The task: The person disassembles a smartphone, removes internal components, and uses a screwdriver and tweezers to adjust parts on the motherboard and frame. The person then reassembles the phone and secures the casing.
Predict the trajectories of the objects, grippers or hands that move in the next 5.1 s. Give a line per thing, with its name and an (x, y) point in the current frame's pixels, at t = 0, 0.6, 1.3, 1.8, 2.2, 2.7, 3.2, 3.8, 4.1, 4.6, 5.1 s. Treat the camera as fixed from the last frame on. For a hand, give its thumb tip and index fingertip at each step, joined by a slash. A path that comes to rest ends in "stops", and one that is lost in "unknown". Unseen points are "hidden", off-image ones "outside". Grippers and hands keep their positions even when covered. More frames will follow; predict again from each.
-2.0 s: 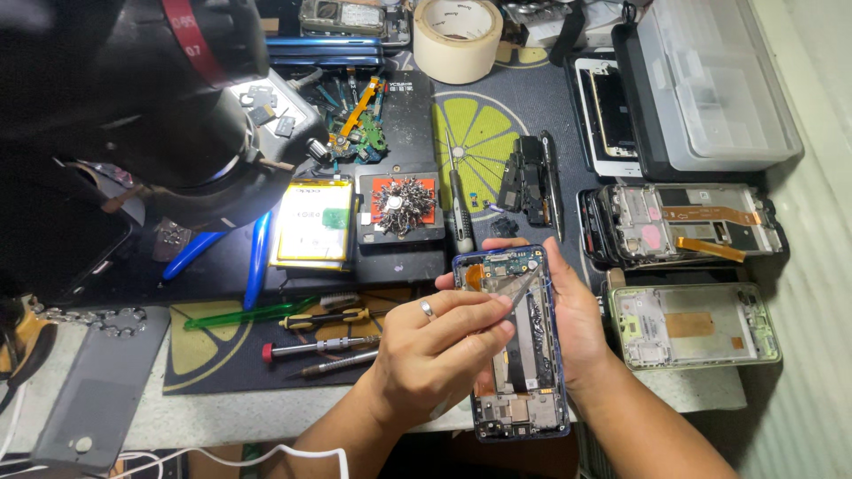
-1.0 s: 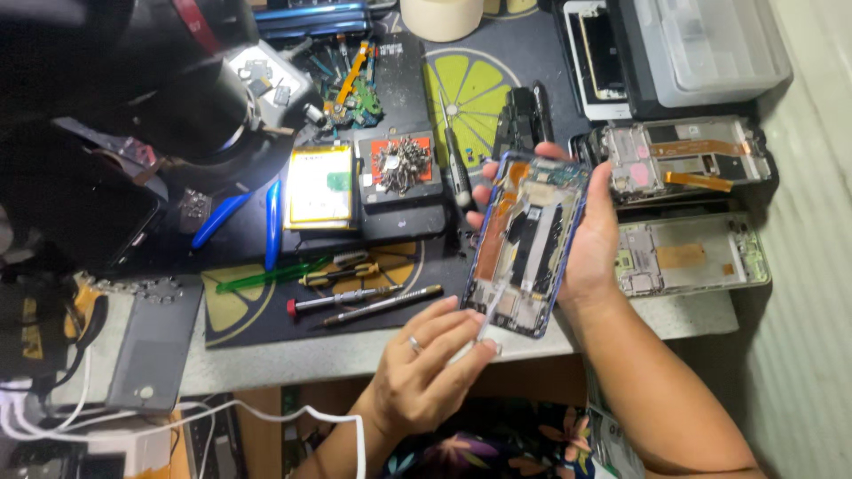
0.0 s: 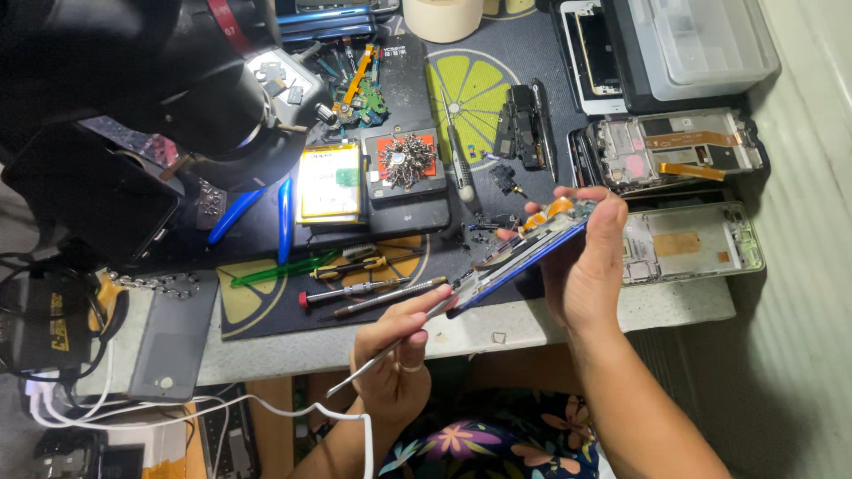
blue opened smartphone: (524, 255) (518, 252) (540, 265) (535, 262) (524, 265) (513, 264) (512, 265) (510, 268) stops
thin metal spudger: (389, 350) (394, 309) (415, 296) (427, 284) (430, 285) (412, 355) (418, 362) (422, 363) (425, 364) (423, 335) (451, 382)
left hand: (422, 332)/(415, 315) (436, 284)/(416, 281) (464, 262)/(452, 263) (458, 253)/(450, 254) (473, 252)/(459, 248) (453, 302)/(452, 304) (448, 306)/(455, 303) (455, 313)/(458, 304) (461, 305)/(462, 301) (455, 303)/(463, 301) (478, 326)/(476, 316)
right hand: (617, 209)/(582, 197) (588, 235)/(581, 232) (613, 264)/(608, 252) (582, 253)/(569, 247) (512, 271)/(513, 253) (513, 266)/(510, 255) (510, 263)/(508, 259) (508, 265)/(505, 261) stops

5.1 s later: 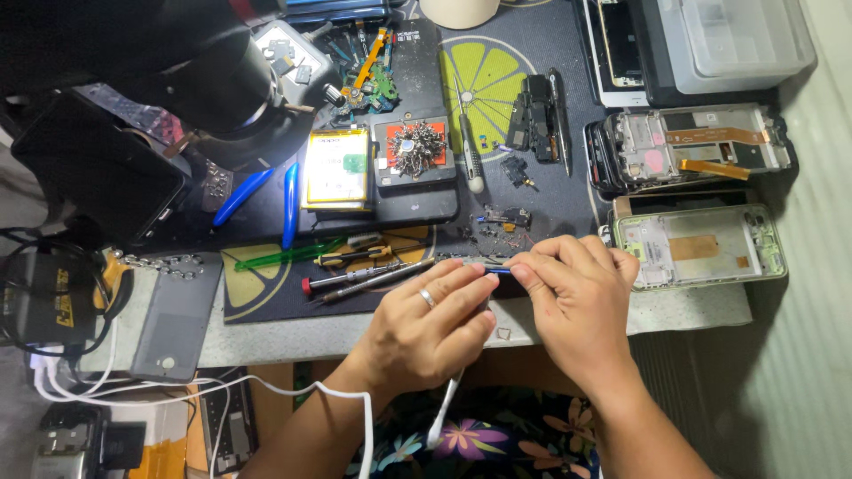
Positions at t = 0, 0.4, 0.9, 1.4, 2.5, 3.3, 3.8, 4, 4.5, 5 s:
blue opened smartphone: (516, 271) (517, 274) (516, 274) (498, 259) (493, 281) (492, 274) (495, 249) (492, 248) (517, 243) (514, 243)
thin metal spudger: (453, 383) (460, 394) (424, 386) (399, 286) (429, 293) stops
silver craft knife with brass end: (377, 281) (377, 281) (377, 281) (377, 281) (377, 281) (344, 302) (280, 249) (326, 268) (382, 295) (382, 290)
left hand: (482, 326)/(481, 315) (488, 323)/(481, 323) (476, 306)/(474, 307) (415, 322)/(425, 279) (315, 284)/(314, 269) (320, 311)/(328, 293) (356, 288)/(337, 231) (399, 270)/(380, 246) (465, 271)/(443, 265) (468, 275)/(445, 274)
right hand: (514, 267)/(516, 264) (515, 268)/(514, 265) (512, 267)/(514, 265) (512, 252)/(514, 254) (509, 294)/(509, 285) (510, 282)/(509, 275) (511, 246)/(512, 245) (506, 248)/(508, 238) stops

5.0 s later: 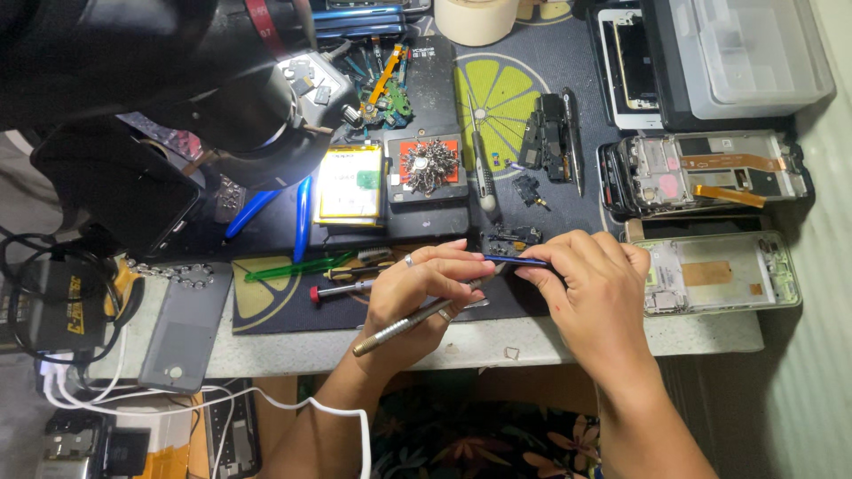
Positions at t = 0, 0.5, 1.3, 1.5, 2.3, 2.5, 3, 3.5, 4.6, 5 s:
blue opened smartphone: (530, 262) (529, 262) (529, 262) (528, 264) (528, 265) (528, 264) (526, 262) (527, 263) (526, 260) (512, 263)
silver craft knife with brass end: (415, 318) (412, 316) (413, 288) (405, 280) (403, 274) (402, 273) (407, 270) (408, 269) (369, 290) (360, 255)
left hand: (486, 295)/(464, 293) (481, 295)/(461, 294) (480, 281)/(458, 270) (479, 278)/(456, 266) (468, 274)/(447, 264) (468, 273)/(446, 262) (473, 274)/(452, 262) (474, 272)/(452, 262) (456, 271)/(445, 257) (454, 237)/(445, 227)

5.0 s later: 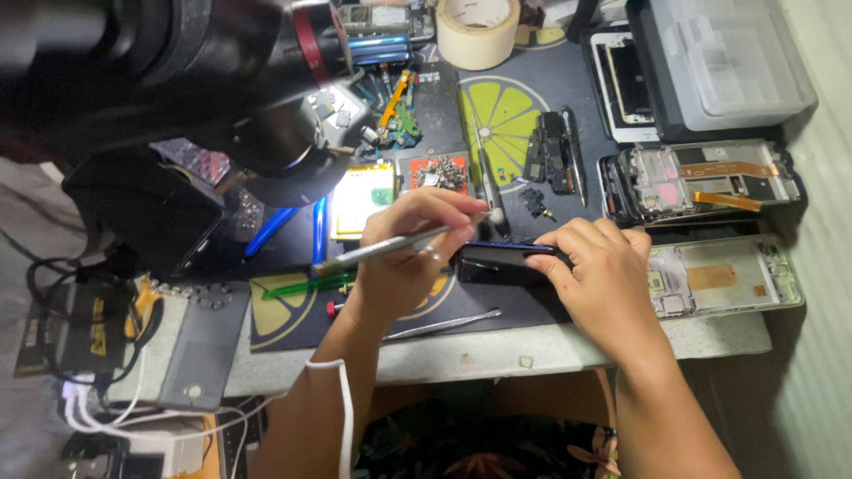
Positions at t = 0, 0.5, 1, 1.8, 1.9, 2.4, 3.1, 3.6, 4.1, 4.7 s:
blue opened smartphone: (522, 261) (523, 236) (524, 233) (498, 251) (502, 253) (498, 251) (503, 250) (504, 243) (505, 237) (500, 230)
silver craft knife with brass end: (391, 246) (386, 245) (431, 266) (805, 329) (788, 287) (799, 243) (738, 242) (677, 241) (395, 249) (390, 257)
light green phone frame: (718, 277) (726, 272) (716, 283) (760, 295) (755, 300) (749, 275) (717, 269) (711, 253) stops
left hand: (470, 234)/(462, 225) (470, 236)/(450, 224) (499, 244)/(482, 234) (678, 275)/(686, 264) (720, 266)/(709, 264) (722, 239)/(717, 236) (718, 291)/(705, 276) (616, 244)/(647, 220) (468, 233)/(464, 221) (458, 242)/(450, 232)
right hand: (528, 260)/(542, 249) (528, 233)/(543, 223) (523, 237)/(537, 225) (521, 254)/(525, 227) (517, 249)/(527, 229) (516, 249)/(524, 229) (520, 252)/(529, 230) (515, 248)/(523, 230) (515, 241)/(525, 226) (510, 235)/(521, 219)

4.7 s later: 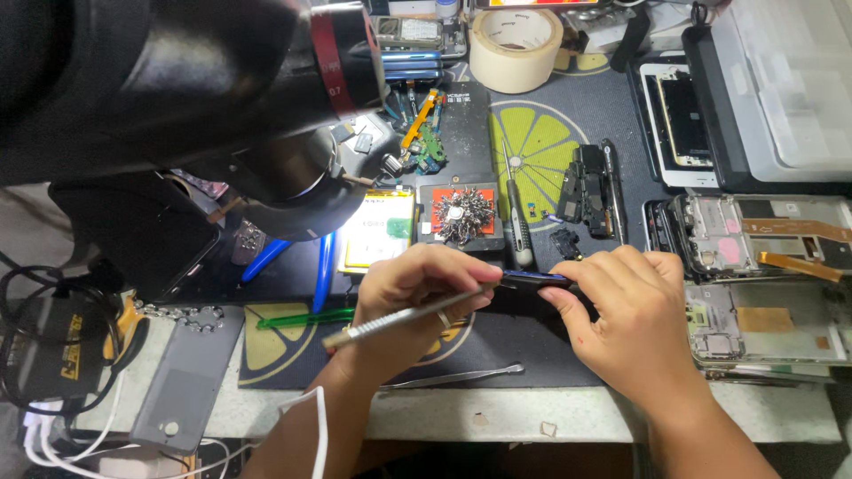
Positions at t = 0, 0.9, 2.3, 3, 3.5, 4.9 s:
blue opened smartphone: (532, 283) (547, 284) (547, 291) (545, 296) stops
silver craft knife with brass end: (403, 315) (435, 326) (439, 323) (434, 287) (437, 273) (437, 310)
left hand: (486, 302)/(479, 291) (504, 308)/(483, 294) (513, 311)/(484, 296) (502, 295)/(472, 281) (503, 293)/(475, 272) (501, 305)/(479, 290)
right hand: (545, 291)/(559, 274) (547, 293)/(561, 278) (547, 298)/(561, 285) stops

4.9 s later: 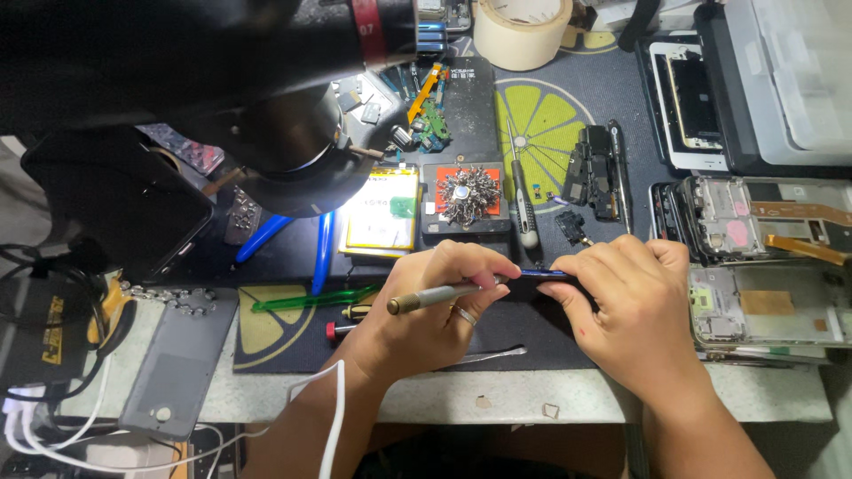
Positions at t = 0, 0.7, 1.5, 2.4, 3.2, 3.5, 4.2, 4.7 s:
silver craft knife with brass end: (439, 294) (436, 293) (432, 256) (480, 245) (495, 385) (452, 262) (471, 306) (490, 406)
left hand: (506, 289)/(484, 273) (506, 287)/(484, 273) (499, 276)/(475, 260) (515, 283)/(503, 257) (507, 329)/(509, 320) (504, 280)/(488, 259) (511, 299)/(507, 284) (518, 327)/(506, 336)

